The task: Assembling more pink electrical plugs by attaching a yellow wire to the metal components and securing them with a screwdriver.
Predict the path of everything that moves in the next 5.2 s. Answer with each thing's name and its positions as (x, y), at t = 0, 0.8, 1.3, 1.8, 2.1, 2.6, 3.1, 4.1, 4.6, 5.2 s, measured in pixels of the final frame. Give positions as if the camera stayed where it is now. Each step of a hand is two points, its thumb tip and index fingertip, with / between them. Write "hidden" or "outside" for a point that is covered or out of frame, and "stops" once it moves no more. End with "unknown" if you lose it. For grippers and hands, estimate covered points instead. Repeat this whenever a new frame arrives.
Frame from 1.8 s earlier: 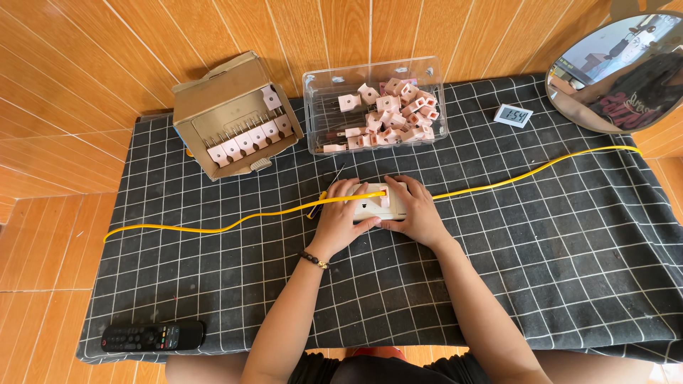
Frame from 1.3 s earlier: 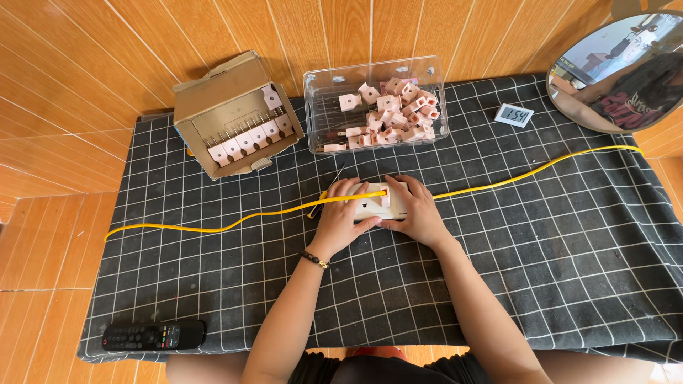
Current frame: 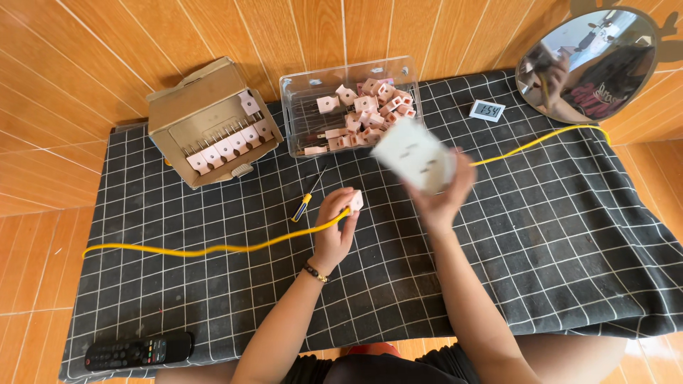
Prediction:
white power socket block: (415, 156) (454, 156) stops
yellow wire: (226, 249) (225, 227) (230, 227) (235, 236) stops
yellow-handled screwdriver: (307, 197) (307, 197) (307, 197) (311, 196) (328, 199) (348, 198) (348, 196) (344, 201) (342, 198) (340, 197)
pink plug housing half: (355, 201) (367, 188) (380, 186) (389, 181) (396, 178) (395, 180) (389, 181) stops
left hand: (357, 210)/(354, 194) (336, 196)/(359, 187) (368, 209)/(380, 210) (311, 209)/(314, 190) (318, 192)/(320, 181) (347, 207)/(351, 197) (347, 206)/(351, 197) (333, 196)/(343, 205) (346, 203)/(345, 190) (337, 195)/(340, 189)
right hand: (404, 177)/(452, 153) (427, 167)/(467, 146) (381, 185)/(373, 180) (402, 174)/(378, 169) (410, 170)/(382, 167) (408, 173)/(382, 170) (400, 175)/(378, 172) (390, 182)/(378, 173) stops

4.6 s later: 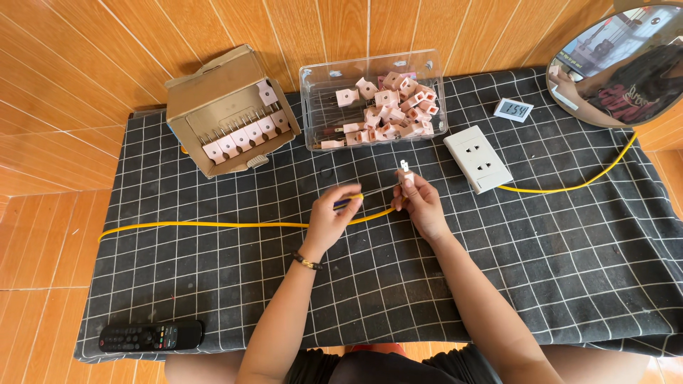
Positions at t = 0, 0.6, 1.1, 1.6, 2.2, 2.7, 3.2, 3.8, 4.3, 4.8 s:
left hand: (363, 201)/(362, 187) (354, 192)/(357, 186) (347, 190)/(354, 198) (352, 195)/(357, 197) (358, 200)/(358, 185) (357, 198)/(358, 186) (359, 199)/(361, 190) (359, 201)/(358, 195) (369, 211)/(369, 200) (360, 201)/(362, 192)
right hand: (405, 180)/(395, 173) (404, 181)/(394, 174) (403, 182)/(394, 173) (404, 182)/(396, 173) (404, 181)/(399, 173) (404, 180)/(399, 174) (403, 179)/(400, 173) (403, 178)/(406, 176) (424, 170)/(406, 164) (420, 176)/(403, 165)

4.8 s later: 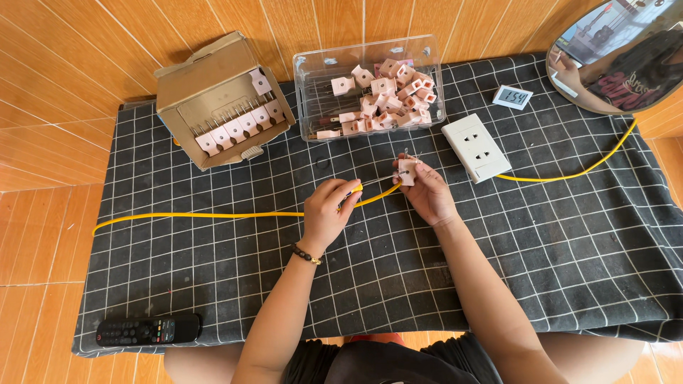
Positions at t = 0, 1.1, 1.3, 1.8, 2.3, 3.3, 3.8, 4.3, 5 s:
yellow-handled screwdriver: (361, 187) (366, 203) (368, 203) (377, 211) (351, 179) (349, 184) stops
pink plug housing half: (407, 172) hidden hidden (431, 146) stops
left hand: (358, 191)/(360, 182) (359, 207)/(359, 197) (361, 206)/(362, 197) (375, 211)/(375, 202) (350, 187)/(349, 174) (342, 189)/(348, 181) (337, 188)/(349, 181) (340, 189)/(349, 186) (349, 192)/(350, 178)
right hand: (418, 165)/(401, 154) (413, 169)/(424, 137) (403, 174)/(407, 147) (387, 189)/(387, 179) (402, 170)/(402, 172) (402, 170)/(400, 167) (398, 171)/(396, 168) stops

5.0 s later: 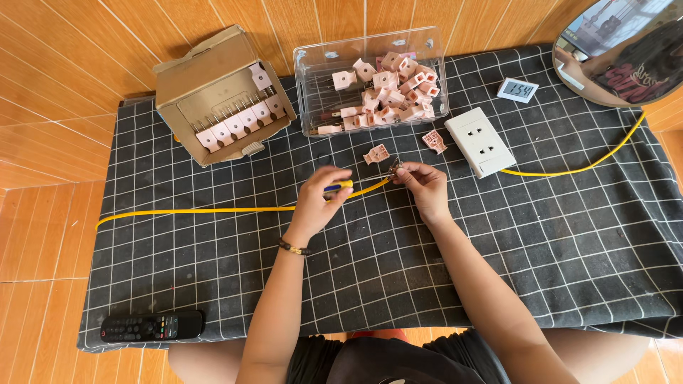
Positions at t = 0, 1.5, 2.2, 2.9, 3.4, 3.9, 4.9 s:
yellow-handled screwdriver: (352, 183) (364, 206) (369, 209) (351, 184) (352, 188) (353, 185) (359, 201)
left hand: (350, 188)/(351, 173) (360, 209)/(361, 196) (365, 211)/(369, 197) (346, 188)/(351, 179) (345, 185)/(351, 186) (354, 190)/(355, 180) (353, 204)/(357, 196)
right hand: (398, 168)/(398, 165) (397, 168)/(398, 167) (399, 169)/(393, 168) (399, 169)/(397, 168) (398, 168)/(397, 169) (399, 168)/(398, 168) (412, 161)/(407, 165)

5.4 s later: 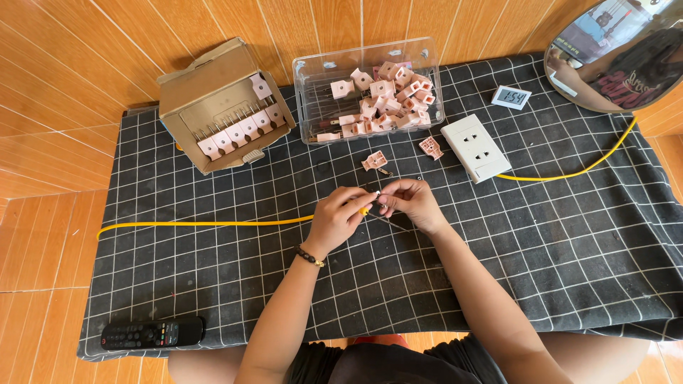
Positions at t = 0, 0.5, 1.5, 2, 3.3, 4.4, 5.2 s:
yellow-handled screwdriver: (367, 211) (366, 211) (368, 212) (365, 212) (362, 213) (353, 202) (369, 196)
pink plug housing half: (430, 147) (430, 147) (416, 165) (417, 169) (381, 206) (383, 198) (408, 172)
metal plug pin: (379, 197) (377, 201) (380, 204) (378, 203) (373, 201) (382, 194) (403, 169)
left hand: (366, 202)/(376, 196) (362, 202)/(372, 201) (362, 205)/(372, 204) (361, 205)/(370, 203) (358, 202)/(368, 200) (359, 203)/(360, 186) (364, 202)/(364, 194)
right hand: (378, 199)/(379, 193) (379, 200)/(377, 194) (407, 175)/(414, 162) (412, 174)/(416, 167) (377, 211)/(372, 202) (380, 203)/(378, 192) (402, 174)/(405, 164)

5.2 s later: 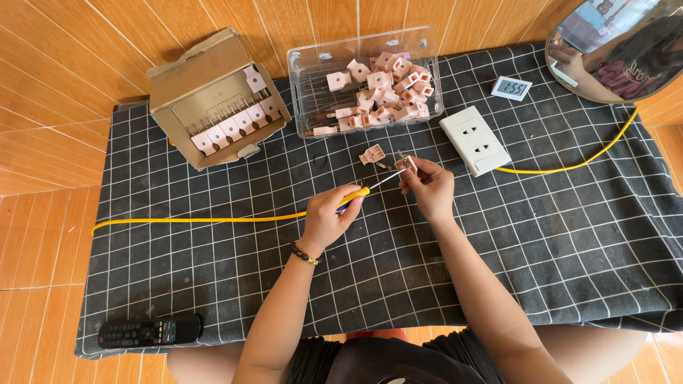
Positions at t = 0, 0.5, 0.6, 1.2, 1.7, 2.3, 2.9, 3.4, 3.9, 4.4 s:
yellow wire: (235, 220) (235, 219) (235, 219) (234, 219) (234, 220) (235, 220) (220, 208) stops
yellow-handled screwdriver: (367, 190) (364, 187) (364, 187) (364, 184) (364, 187) (365, 187) (354, 202) (337, 188) (344, 193) (342, 193)
pink plug housing half: (407, 165) (410, 168) (410, 168) (411, 168) (410, 169) (413, 168) (407, 168) (405, 170) (399, 174) (396, 177)
metal plug pin: (401, 162) (401, 159) (401, 160) (401, 160) (400, 160) (404, 160) hidden hidden (353, 186) (353, 184)
left hand: (362, 196)/(362, 188) (361, 193)/(360, 187) (357, 192)/(361, 184) (360, 192)/(367, 185) (360, 190)/(366, 179) (366, 193)/(365, 183) (351, 182)/(350, 196) (337, 181)/(337, 196) (361, 186)/(345, 197) (358, 185)/(354, 193)
right hand: (400, 167)/(404, 157) (404, 169)/(406, 157) (403, 169)/(407, 158) (404, 169)/(408, 157) (403, 170)/(407, 158) (406, 168)/(409, 158) (409, 158)/(399, 163) (407, 160)/(400, 164) (401, 163)/(394, 172) (397, 165)/(391, 176)

